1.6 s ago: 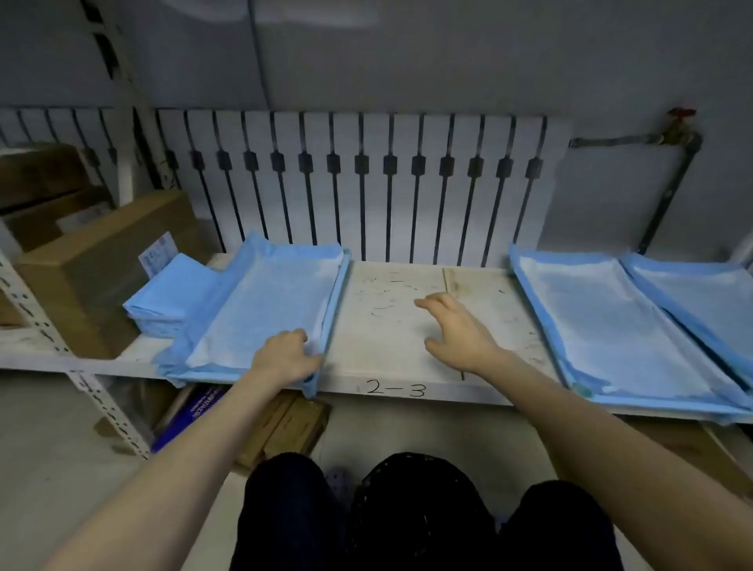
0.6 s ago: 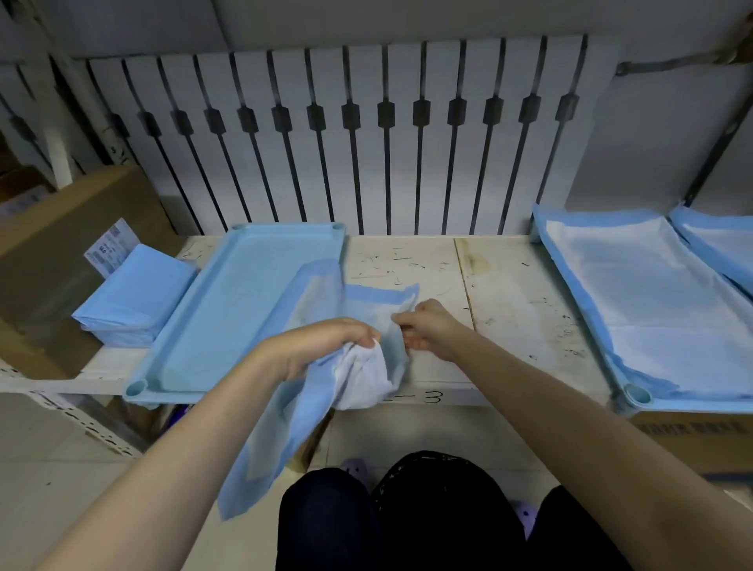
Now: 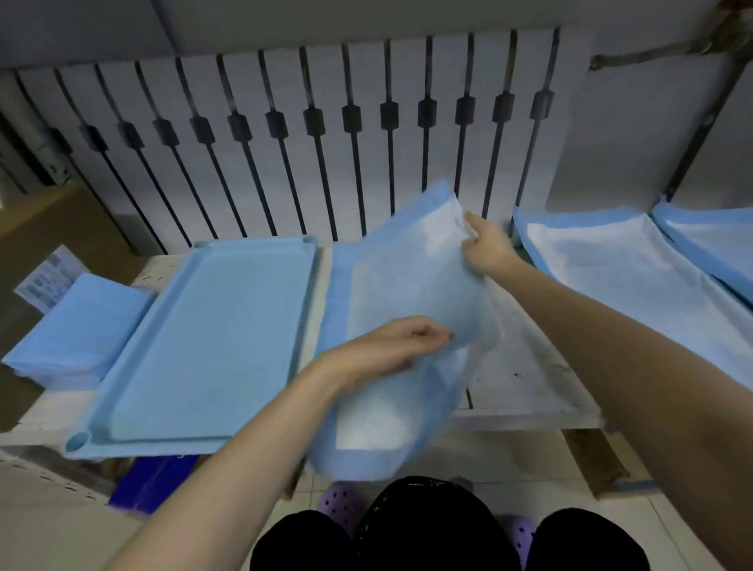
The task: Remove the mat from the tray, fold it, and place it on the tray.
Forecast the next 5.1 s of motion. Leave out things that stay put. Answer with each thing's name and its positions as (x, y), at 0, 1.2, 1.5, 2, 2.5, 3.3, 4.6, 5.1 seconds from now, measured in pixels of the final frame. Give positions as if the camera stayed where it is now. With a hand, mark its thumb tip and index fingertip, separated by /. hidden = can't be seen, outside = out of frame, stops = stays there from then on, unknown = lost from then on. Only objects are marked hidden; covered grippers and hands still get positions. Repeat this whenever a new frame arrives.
blue-edged white absorbent mat: (398, 330) (456, 381) (456, 381) (456, 381) (456, 381) hidden hidden hidden
blue-edged white absorbent mat: (629, 283) (663, 314) (560, 337) (507, 376) (441, 330) (411, 351) (382, 341) (382, 341)
blue-edged white absorbent mat: (715, 247) (715, 247) (715, 247) (715, 247) (715, 247) (715, 247) outside (740, 307)
left hand: (444, 343)/(450, 347) (461, 355)/(462, 348) (473, 303)/(505, 347) (456, 351)/(452, 346) (393, 254)/(401, 242) (427, 388)/(428, 363) (568, 346)/(570, 352) (568, 334)/(571, 322)
right hand: (468, 240)/(468, 219) (609, 306)/(621, 317) (518, 378)/(506, 383) (580, 342)/(589, 336) (535, 245)/(516, 224) (506, 351)/(503, 323) outside (652, 259)/(636, 266)

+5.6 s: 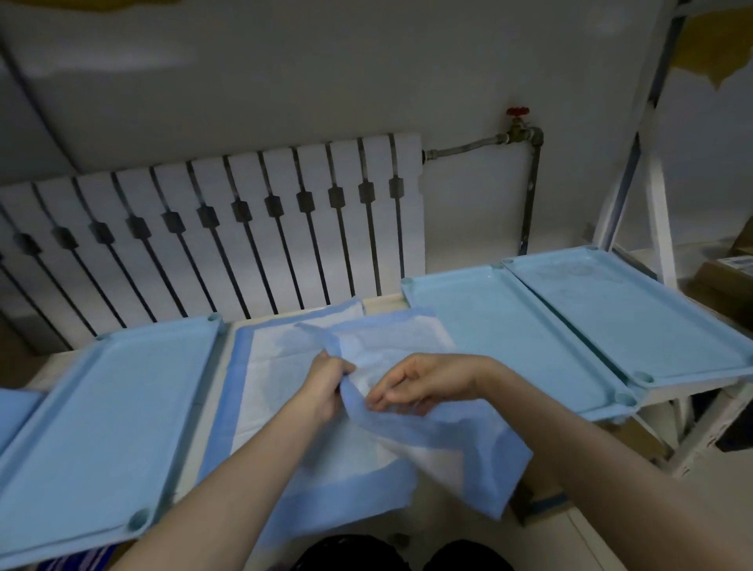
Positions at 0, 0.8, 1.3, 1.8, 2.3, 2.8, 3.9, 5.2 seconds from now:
blue-edged white absorbent mat: (424, 400) (310, 440) (274, 405) (279, 402) (270, 427) (250, 435) (272, 425) (287, 441)
left hand: (352, 376)/(361, 357) (254, 414)/(239, 415) (212, 329)/(222, 305) (224, 421)/(213, 406) (220, 430)/(210, 443) (192, 458)/(172, 465) (253, 455)/(288, 431) (289, 387)/(302, 327)
right hand: (381, 402)/(371, 407) (372, 380)/(373, 372) (347, 307)/(339, 288) (315, 410)/(313, 397) (382, 420)/(385, 419) (370, 418)/(362, 407) (413, 363)/(409, 349) (336, 369)/(326, 362)

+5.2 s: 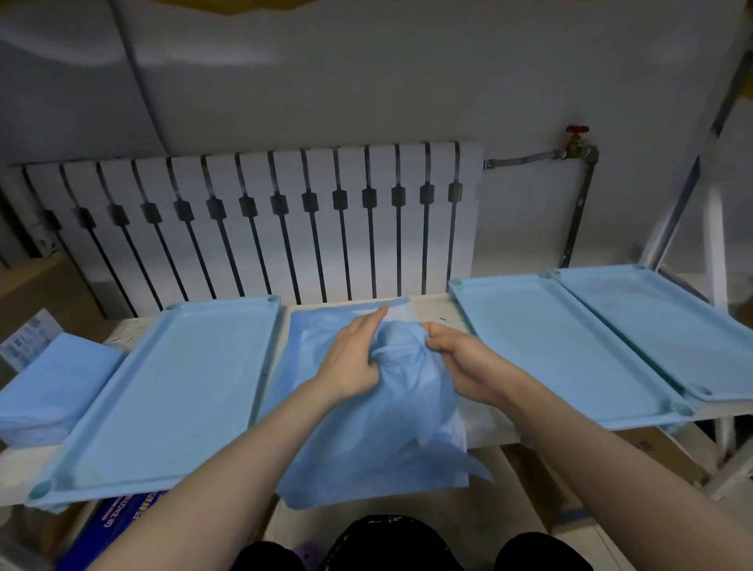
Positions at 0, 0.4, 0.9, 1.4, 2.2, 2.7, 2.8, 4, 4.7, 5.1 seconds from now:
blue-edged white absorbent mat: (388, 400) (391, 430) (370, 400) (366, 411) (370, 258) (394, 376) (392, 380) (391, 403) (382, 372) (385, 379)
left hand: (367, 361)/(379, 308) (377, 368)/(409, 361) (346, 287)/(328, 308) (228, 334)/(239, 342) (219, 171)/(238, 163) (302, 413)/(317, 402) (301, 416)/(307, 412) (314, 375)/(313, 383) (316, 319)/(317, 315) (320, 328)/(325, 307)
right hand: (419, 346)/(407, 340) (432, 325)/(409, 321) (439, 273)/(423, 286) (438, 275)/(444, 279) (496, 198)/(477, 187) (504, 391)/(503, 393) (504, 395)/(507, 399) (466, 355)/(459, 354) (451, 294)/(449, 292) (447, 316)/(442, 292)

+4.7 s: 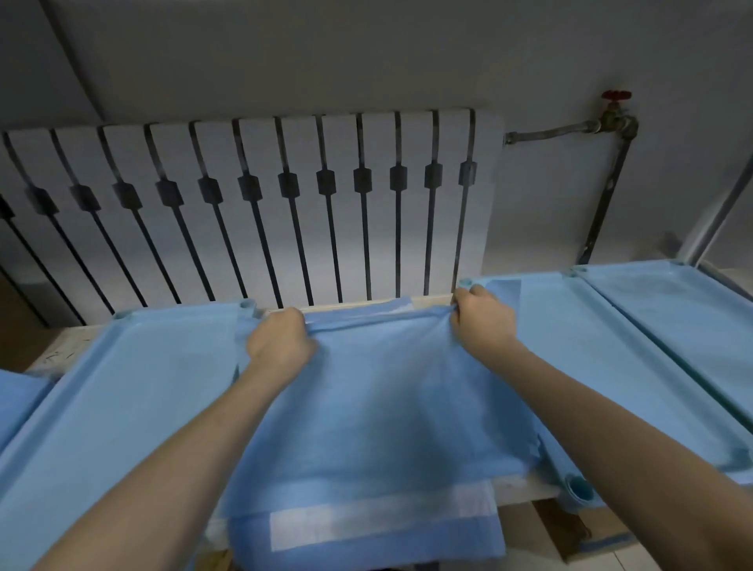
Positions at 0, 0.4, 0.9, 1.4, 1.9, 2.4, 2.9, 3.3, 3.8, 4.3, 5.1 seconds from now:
blue-edged white absorbent mat: (379, 406) (382, 409) (389, 393) (386, 406) (409, 407) (332, 419) (324, 422) (325, 431) (327, 427) (328, 425) (348, 452)
left hand: (296, 339)/(297, 333) (302, 347)/(308, 319) (339, 455)/(330, 428) (293, 515)/(309, 480) (268, 376)/(300, 366) (217, 461)/(238, 433) (347, 488)/(360, 474) (414, 493)/(423, 456) (422, 469)/(431, 455) (400, 476)/(416, 450) (307, 448)/(300, 449)
right hand: (466, 306)/(461, 301) (458, 329)/(452, 299) (427, 419)/(421, 401) (376, 480)/(374, 473) (383, 497)/(390, 447) (411, 472)/(387, 451) (505, 442)/(492, 438) (472, 459)/(478, 452) (456, 441)/(459, 416) (466, 462)/(465, 470) (333, 467)/(344, 469)

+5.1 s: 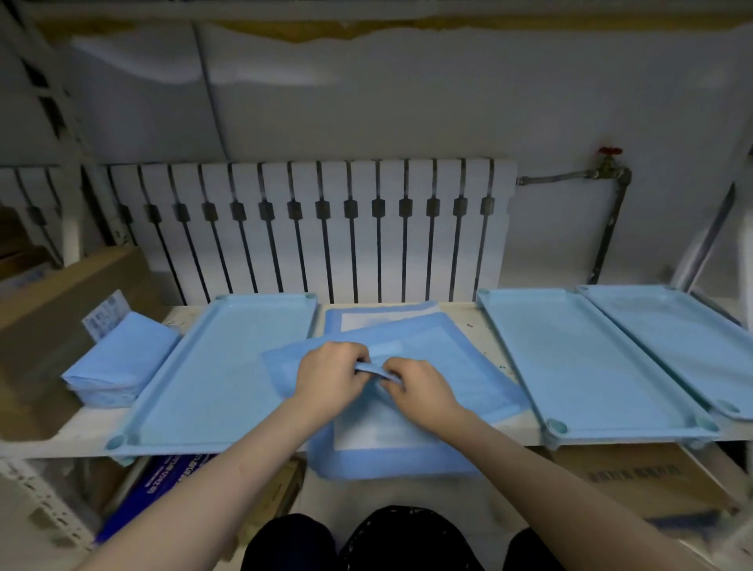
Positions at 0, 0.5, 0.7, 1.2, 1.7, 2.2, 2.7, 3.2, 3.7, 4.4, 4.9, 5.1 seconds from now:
blue-edged white absorbent mat: (394, 371) (403, 401) (410, 379) (424, 361) (415, 357) (409, 254) (407, 351) (406, 370) (402, 358) (402, 360) (407, 361) (408, 357)
left hand: (369, 364)/(364, 365) (403, 431)/(394, 419) (381, 364)/(392, 367) (348, 378)/(334, 367) (349, 282)/(352, 283) (342, 190)/(339, 187) (339, 390)/(350, 383) (335, 422)/(343, 413) (339, 368)/(330, 380) (392, 373)/(385, 363) (374, 370)/(365, 350) (411, 398)/(410, 370)
right hand: (383, 381)/(390, 384) (448, 349)/(430, 350) (452, 333)/(449, 336) (466, 274)/(461, 296) (482, 267)/(488, 280) (495, 192)/(489, 209) (499, 373)/(498, 384) (493, 399)/(492, 404) (471, 360)/(476, 367) (425, 368)/(419, 353) (455, 365)/(462, 349) (442, 389)/(432, 373)

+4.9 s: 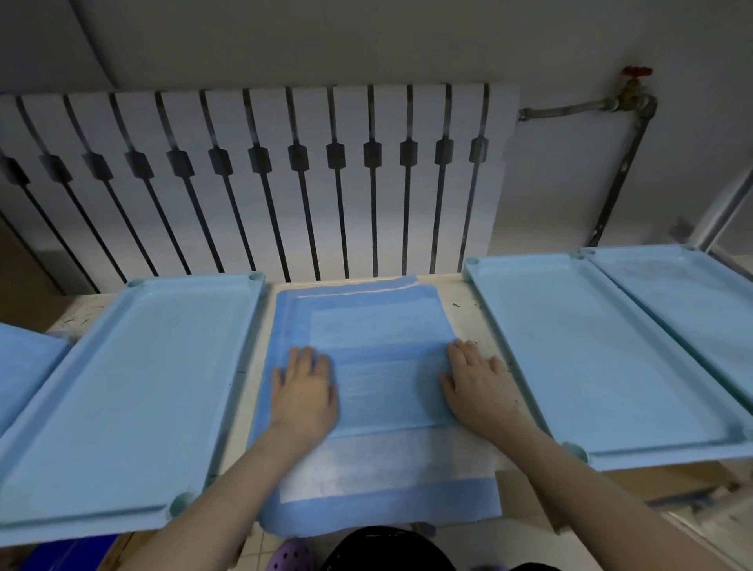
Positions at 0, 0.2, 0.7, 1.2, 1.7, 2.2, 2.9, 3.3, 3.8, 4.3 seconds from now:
blue-edged white absorbent mat: (379, 365) (380, 365) (377, 364) (369, 378) (380, 370) (382, 368) (383, 370) (383, 368) (379, 374) (340, 359)
left hand: (336, 381)/(325, 352) (385, 421)/(383, 379) (365, 434)/(370, 402) (307, 417)/(323, 415) (318, 338)/(334, 333) (377, 378)/(375, 350) (371, 377)/(363, 345) (369, 386)/(366, 360) (386, 342)/(392, 326) (326, 253)/(337, 248)
right hand: (441, 369)/(448, 343) (424, 417)/(411, 381) (463, 420)/(459, 414) (461, 417)/(463, 423) (474, 347)/(467, 366) (462, 346)/(464, 356) (444, 353)/(458, 354) (443, 345)/(458, 337) (403, 343)/(401, 306) (438, 300)/(447, 300)

